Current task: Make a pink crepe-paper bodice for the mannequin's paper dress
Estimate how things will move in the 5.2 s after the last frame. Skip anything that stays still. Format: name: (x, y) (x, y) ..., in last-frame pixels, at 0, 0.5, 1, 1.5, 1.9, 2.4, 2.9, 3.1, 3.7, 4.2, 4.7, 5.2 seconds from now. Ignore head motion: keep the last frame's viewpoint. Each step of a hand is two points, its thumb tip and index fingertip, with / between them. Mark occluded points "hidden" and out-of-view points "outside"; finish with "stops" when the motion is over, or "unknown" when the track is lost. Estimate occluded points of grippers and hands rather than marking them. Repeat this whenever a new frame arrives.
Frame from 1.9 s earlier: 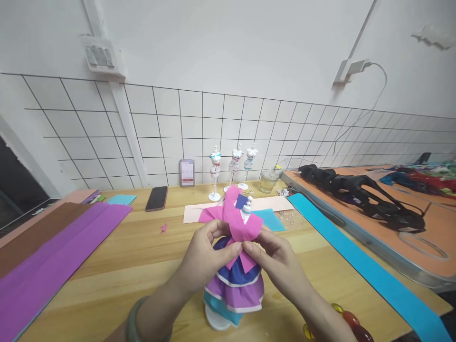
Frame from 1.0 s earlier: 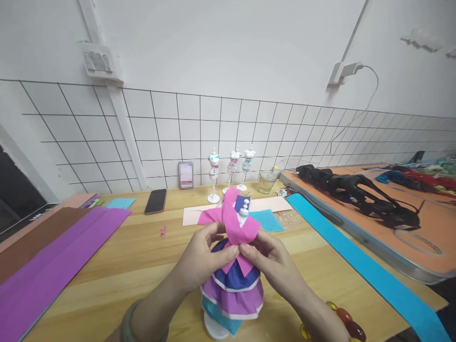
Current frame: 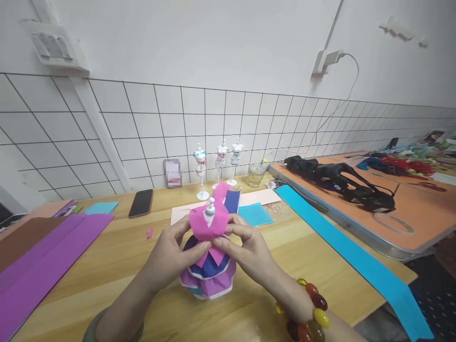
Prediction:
small mannequin in tiered paper dress: (209, 258) (181, 234) (159, 222) (138, 218) (160, 227) (190, 241) (192, 246) (192, 246) (190, 246) (188, 246) (194, 243) (195, 244)
pink crepe-paper bodice strip: (209, 229) (172, 207) (142, 197) (109, 190) (143, 197) (189, 212) (194, 219) (193, 217) (188, 221) (186, 221) (200, 212) (202, 210)
left hand: (211, 240)/(213, 224) (183, 214)/(177, 201) (155, 203)/(151, 196) (127, 194)/(122, 188) (150, 202)/(147, 195) (188, 221)/(189, 209) (194, 231)/(198, 214) (192, 228)/(198, 214) (188, 234)/(190, 208) (188, 230)/(191, 207) (184, 236)/(188, 213) (183, 234)/(187, 216)
right hand: (212, 240)/(207, 232) (252, 230)/(248, 229) (245, 233)/(243, 236) (243, 248)/(244, 254) (243, 249)/(245, 258) (233, 228)/(229, 220) (186, 228)/(184, 220) (186, 228)/(184, 215) (185, 233)/(182, 217) (187, 229)/(177, 215) (186, 232)/(182, 219) (186, 230)/(185, 223)

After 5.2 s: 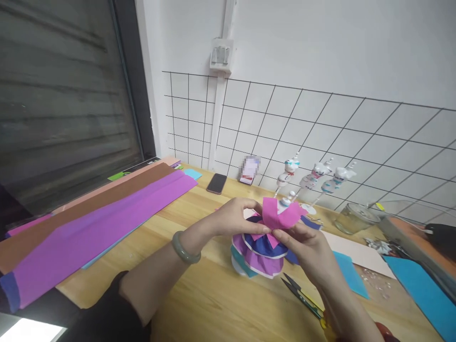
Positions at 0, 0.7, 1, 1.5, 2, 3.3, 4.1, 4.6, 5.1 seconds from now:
pink crepe-paper bodice strip: (280, 219) (283, 218) (283, 216) (283, 215) (278, 222) (271, 223) stops
dark blue crepe-paper piece: (310, 224) (310, 224) (310, 224) (310, 224) (310, 224) (310, 224) (310, 224) (310, 224) (326, 230)
left hand: (273, 232)/(277, 217) (276, 233)/(279, 219) (278, 230)/(277, 221) (276, 228)/(278, 216) (274, 237)/(276, 219) (170, 213)/(169, 208) (194, 226)/(192, 219) (190, 226)/(189, 221) (191, 229)/(190, 222)
right hand: (273, 230)/(267, 222) (274, 229)/(269, 217) (275, 227)/(269, 216) (280, 228)/(272, 214) (323, 275)/(308, 255) (346, 333)/(331, 317) (326, 271)/(311, 263) (400, 312)/(379, 301) (305, 243)/(300, 245)

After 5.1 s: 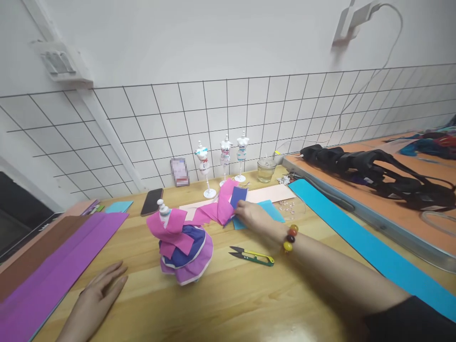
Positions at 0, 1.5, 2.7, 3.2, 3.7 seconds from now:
pink crepe-paper offcut: (223, 204) (212, 192) (209, 195) stops
dark blue crepe-paper piece: (238, 198) (221, 197) (223, 202) stops
turquoise crepe-paper rectangle: (266, 211) (266, 211) (255, 228) (257, 239) (257, 239)
right hand: (237, 214)/(236, 217) (216, 217)/(204, 209) (269, 227)/(264, 234) (259, 213)/(258, 215) unknown

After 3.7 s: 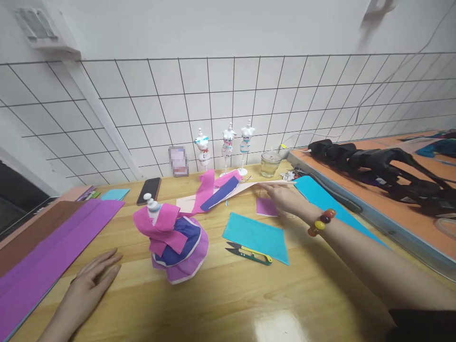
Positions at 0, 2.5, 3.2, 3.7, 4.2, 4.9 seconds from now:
thin roll of white tape: hidden hidden (414, 232) (328, 259) (283, 260) (265, 264)

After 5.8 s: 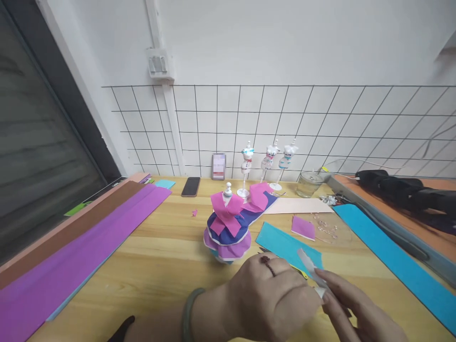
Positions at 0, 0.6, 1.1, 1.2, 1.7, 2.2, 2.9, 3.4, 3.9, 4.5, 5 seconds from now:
small mannequin in tiered paper dress: (227, 230) (228, 232) (228, 231) (229, 231) (230, 231) (232, 220) (237, 226) (237, 231) stops
pink crepe-paper bodice strip: (227, 210) (227, 210) (228, 207) (228, 207) (230, 207) (234, 191) (239, 200) (238, 212) (240, 214) stops
thin roll of white tape: (311, 267) (297, 269) (288, 271) (287, 270) (278, 253) (270, 227) (281, 246) (286, 258) (286, 255) (282, 265) (277, 281)
left hand: (301, 296)/(309, 300) (224, 223)/(199, 183) (230, 220)/(219, 184) (230, 220)/(221, 189) (231, 221)/(225, 193) (236, 202)/(231, 183) (242, 211)/(238, 195) (240, 224)/(223, 196) (238, 226)/(229, 197) (237, 226)/(232, 199) (236, 224)/(211, 188)

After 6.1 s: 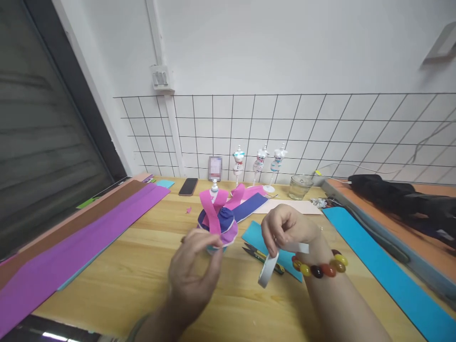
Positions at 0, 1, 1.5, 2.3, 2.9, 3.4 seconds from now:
thin roll of white tape: (269, 269) (261, 283) (260, 301) (256, 288) (274, 268) (275, 276)
left hand: (218, 253)/(220, 242) (261, 298)/(264, 318) (259, 299)/(261, 306) (257, 304)/(259, 313) (255, 288)/(257, 287) (248, 283)/(249, 288)
right hand: (282, 244)/(280, 246) (277, 280)/(266, 284) (263, 294)/(255, 297) (267, 294)/(259, 268) (277, 301)/(266, 273) (280, 309)/(261, 284)

